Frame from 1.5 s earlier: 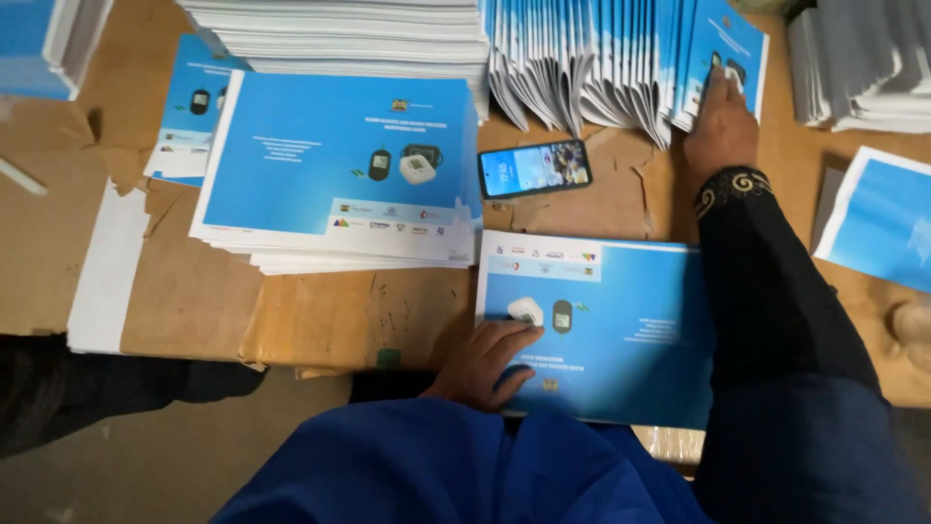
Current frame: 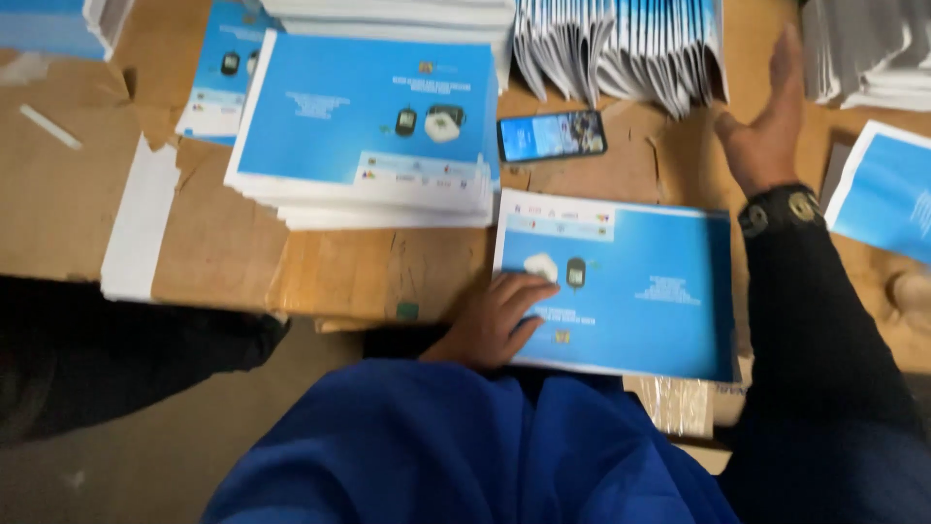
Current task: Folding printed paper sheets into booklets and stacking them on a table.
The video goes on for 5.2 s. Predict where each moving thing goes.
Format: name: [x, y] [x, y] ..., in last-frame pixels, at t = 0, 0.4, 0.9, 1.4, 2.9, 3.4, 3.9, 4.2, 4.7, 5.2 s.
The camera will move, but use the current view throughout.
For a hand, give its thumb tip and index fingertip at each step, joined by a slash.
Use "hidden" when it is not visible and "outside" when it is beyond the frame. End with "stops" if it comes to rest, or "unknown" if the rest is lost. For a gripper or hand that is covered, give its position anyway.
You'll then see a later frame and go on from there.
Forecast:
thin stack of blue printed sheets: [617, 285] [604, 286] [604, 286] [612, 295] hidden outside [569, 364] [614, 406] stops
blue cover sheets folded into booklets: hidden hidden hidden hidden hidden hidden [641, 269] [700, 338] [692, 305] [687, 297]
left hand: [542, 319]/[555, 288] [466, 311]/[459, 285] [362, 390]/[273, 385] [490, 337]/[484, 302] unknown
right hand: [718, 103]/[791, 30] [684, 335]/[723, 300] [683, 440]/[837, 449] [561, 394]/[566, 371] unknown

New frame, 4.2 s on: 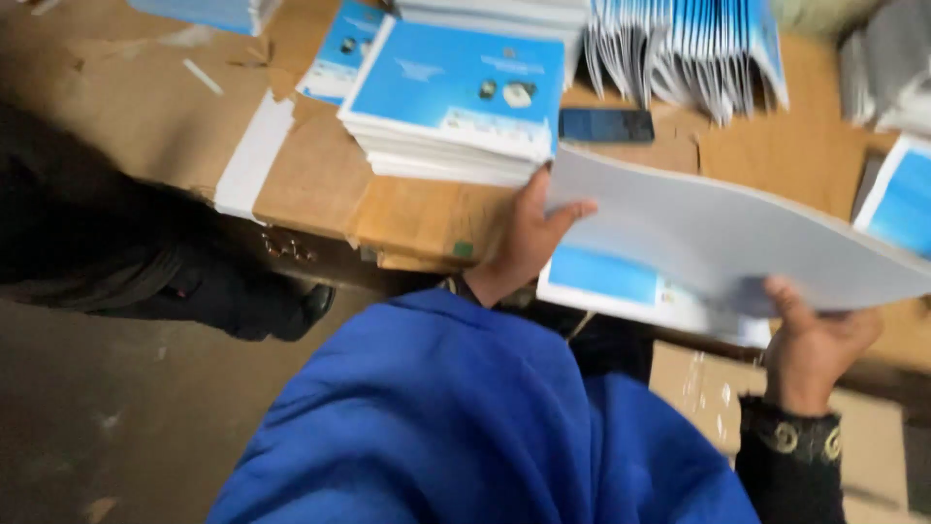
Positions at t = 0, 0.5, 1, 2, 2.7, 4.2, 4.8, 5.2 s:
blue cover sheets folded into booklets: [720, 236] [716, 224] [711, 208] [722, 197] [682, 207] [663, 265] [675, 242] [631, 312]
left hand: [592, 205]/[573, 186] [574, 216]/[570, 195] [575, 210]/[573, 180] [572, 202]/[572, 159] [655, 274]/[657, 224] [640, 262]/[622, 220] [648, 264]/[643, 254] [649, 277]/[649, 262]
right hand: [768, 273]/[811, 265] [739, 273]/[777, 254] [737, 267]/[780, 242] [784, 286]/[821, 265] [608, 301]/[670, 231] [683, 320]/[715, 262] [633, 311]/[701, 232] [627, 305]/[657, 269]

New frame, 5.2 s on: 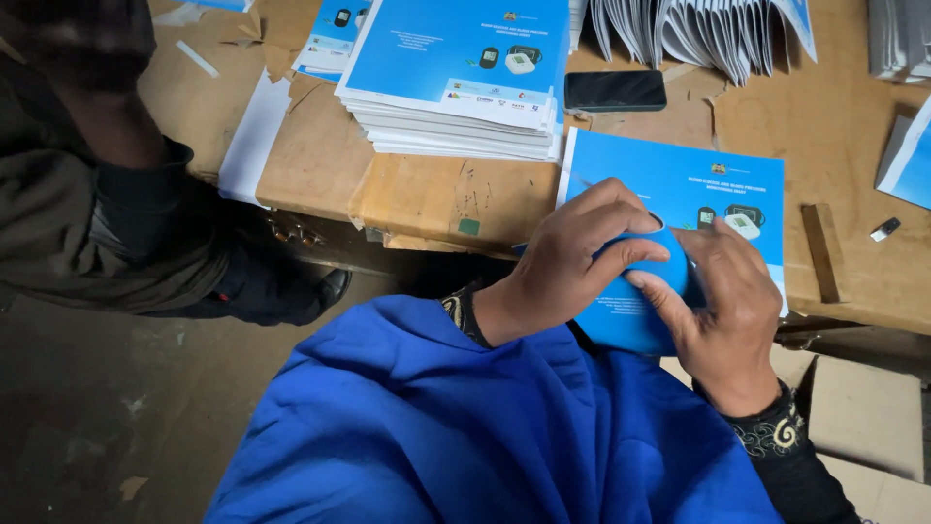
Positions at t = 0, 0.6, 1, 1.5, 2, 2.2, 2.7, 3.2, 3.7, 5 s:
blue cover sheets folded into booklets: [640, 284] [636, 289] [632, 295] [733, 259] [710, 266] [709, 262] [713, 223] [712, 218] [684, 248] [623, 213]
left hand: [660, 247]/[659, 231] [657, 249]/[667, 229] [651, 236]/[648, 245] [610, 214]/[619, 175] [651, 225]/[665, 197] [649, 233]/[652, 188] [632, 227]/[639, 243] [623, 234]/[618, 252] [637, 208]/[651, 181] [578, 170]/[583, 151]
right hand: [636, 277]/[667, 238] [638, 275]/[658, 251] [634, 272]/[659, 247] [804, 235]/[829, 228] [790, 236]/[803, 237] [792, 238]/[803, 240] [787, 232]/[816, 257] [808, 239]/[802, 255] [741, 218]/[766, 211] [647, 229]/[654, 181]

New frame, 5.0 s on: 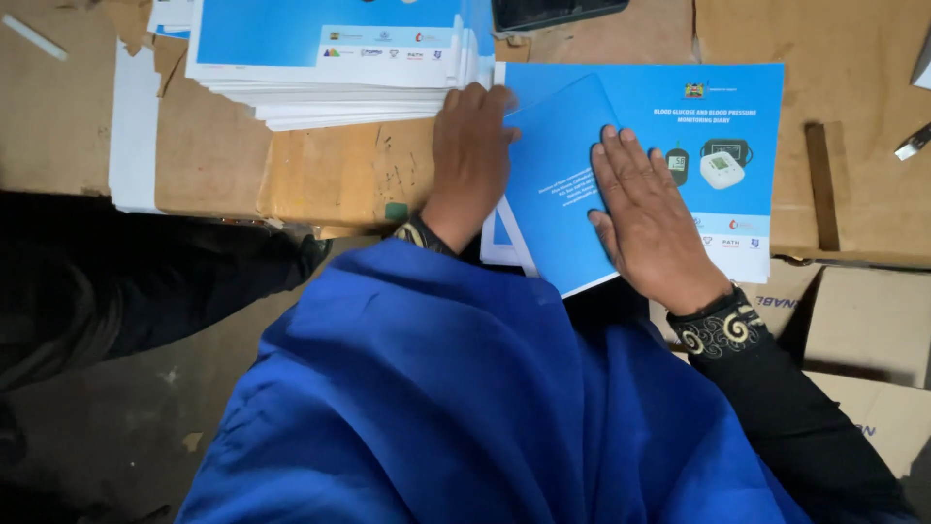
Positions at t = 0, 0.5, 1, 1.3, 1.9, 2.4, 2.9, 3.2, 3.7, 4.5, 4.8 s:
blue cover sheets folded into booklets: [564, 186] [575, 190] [574, 196] [565, 189] [577, 203] [571, 184] [569, 200] [556, 192] [564, 162] [573, 203] [574, 194]
flat wooden creasing stick: [822, 185] [822, 185] [678, 211] [656, 217] [619, 133] [764, 213] [819, 209] stops
left hand: [512, 127]/[512, 104] [588, 221]/[587, 155] [594, 223]/[580, 151] [590, 222]/[577, 146] [589, 223]/[568, 145] [589, 210]/[567, 142] [584, 216]/[567, 153] [577, 257]/[512, 129] [461, 228]/[469, 237] [443, 190]/[470, 125] [454, 184]/[476, 112]
right hand: [591, 210]/[594, 149] [810, 160]/[833, 119] [673, 236]/[654, 193] [667, 228]/[640, 199] [635, 144]/[608, 121] [811, 235]/[779, 219] [635, 238]/[655, 203] [601, 267]/[607, 271] [692, 218]/[745, 168] [674, 265]/[670, 257] [677, 251]/[659, 259]

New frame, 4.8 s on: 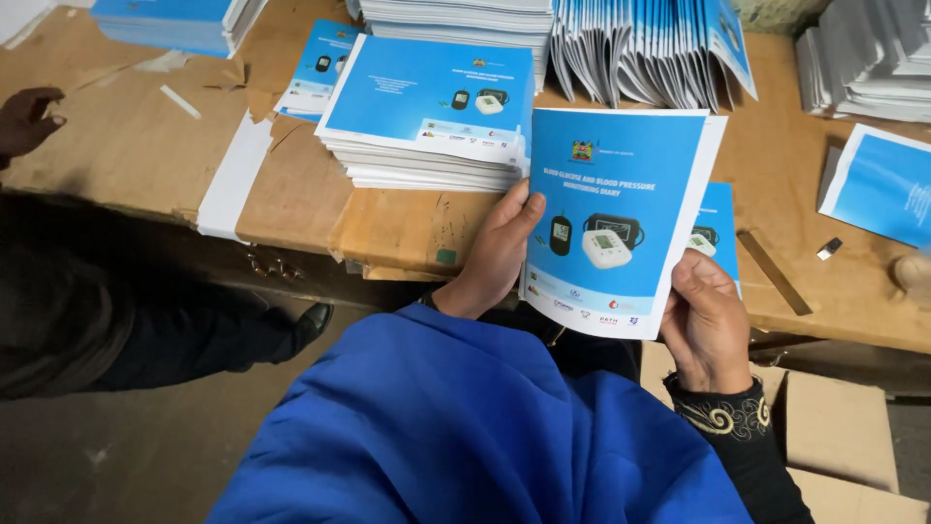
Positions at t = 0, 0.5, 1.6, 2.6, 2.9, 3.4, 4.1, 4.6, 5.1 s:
blue cover sheets folded into booklets: [615, 218] [608, 228] [612, 227] [614, 235] [630, 210] [629, 219] [609, 227] [637, 204] [646, 192]
left hand: [543, 194]/[555, 160] [548, 199]/[561, 165] [549, 217]/[568, 206] [556, 225]/[563, 207] [528, 208]/[525, 188] [554, 225]/[545, 198] [562, 234]/[549, 190] [533, 220]/[516, 187] [584, 245]/[541, 165]
right hand: [684, 269]/[671, 278] [673, 260]/[665, 274] [671, 262]/[659, 273] [682, 257]/[683, 281] [737, 279]/[723, 280] [688, 260]/[692, 264] [689, 255]/[677, 270] [756, 250]/[760, 265] [677, 250]/[707, 228]

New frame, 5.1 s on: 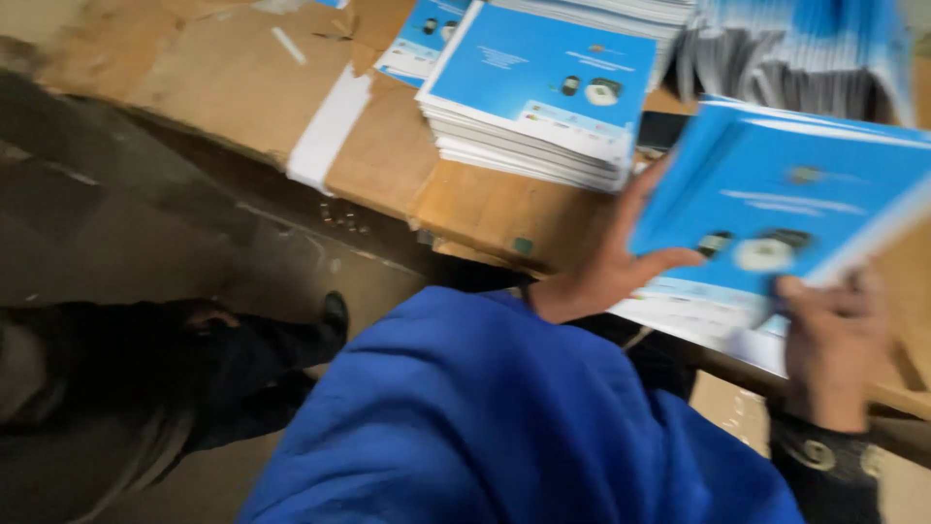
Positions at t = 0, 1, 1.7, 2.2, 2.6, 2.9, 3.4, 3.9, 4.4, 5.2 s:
blue cover sheets folded into booklets: [771, 211] [761, 245] [729, 249] [729, 248] [736, 227] [720, 237] [727, 247] [738, 247] [829, 188] [896, 48]
flat wooden creasing stick: [897, 329] [897, 329] [869, 312] [741, 255] [677, 243] [704, 171] [893, 263] [900, 284] [900, 284] hidden
left hand: [694, 256]/[665, 162] [700, 272]/[688, 227] [660, 294]/[671, 293] [656, 307]/[664, 302] [657, 301]/[660, 300] [655, 302]/[667, 293] [655, 270]/[661, 248] [702, 259]/[677, 236] [772, 232]/[767, 210] [721, 261]/[732, 247]
right hand: [786, 280]/[828, 264] [765, 270]/[847, 248] [866, 335]/[906, 329] [752, 278]/[764, 251] [693, 262]/[692, 251] [724, 188]/[722, 176] [900, 278]/[917, 259] [761, 299]/[784, 270] [865, 274]/[868, 222] [862, 112]/[895, 72]

